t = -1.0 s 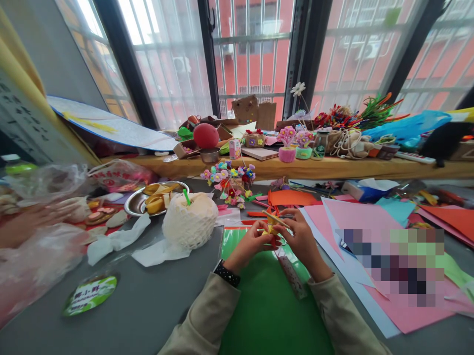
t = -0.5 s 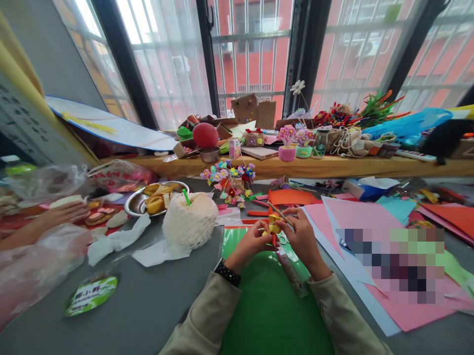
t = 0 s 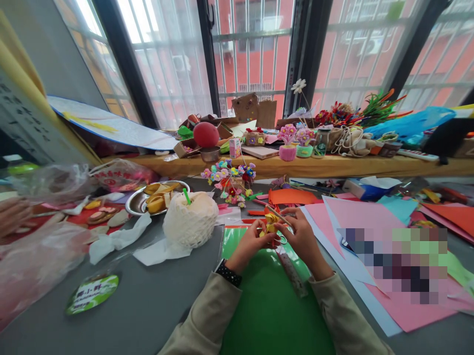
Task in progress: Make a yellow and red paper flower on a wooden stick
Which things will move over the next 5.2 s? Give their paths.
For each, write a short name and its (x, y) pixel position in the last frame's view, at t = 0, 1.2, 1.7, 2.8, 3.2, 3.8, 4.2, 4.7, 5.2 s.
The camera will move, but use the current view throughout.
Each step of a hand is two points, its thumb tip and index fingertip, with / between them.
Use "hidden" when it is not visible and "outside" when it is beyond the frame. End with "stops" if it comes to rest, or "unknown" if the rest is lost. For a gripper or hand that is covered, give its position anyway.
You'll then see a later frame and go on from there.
thin wooden stick: (284, 220) (290, 221) (288, 220) (287, 220) (289, 212) (289, 228) (294, 231) (291, 230) (290, 231)
left hand: (277, 233)/(264, 231) (275, 230)/(262, 228) (278, 232)/(267, 228) (273, 229)/(266, 221) (274, 232)/(267, 226) (274, 230)/(273, 224) (276, 233)/(277, 227) stops
right hand: (277, 223)/(276, 223) (276, 226)/(275, 222) (276, 223)/(276, 222) (280, 221)/(278, 224) (291, 217)/(285, 222) (280, 227)/(276, 223) (279, 228)/(278, 227) (277, 227)/(275, 229) (275, 228)/(275, 230)

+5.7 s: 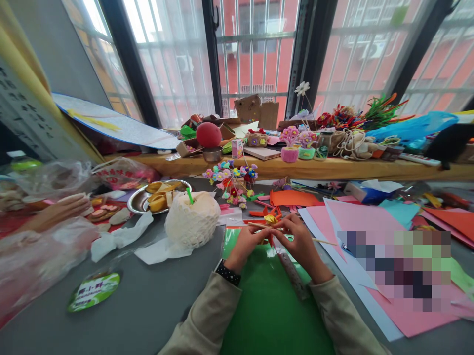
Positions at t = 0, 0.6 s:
right hand: (274, 230)/(274, 229) (278, 226)/(282, 240)

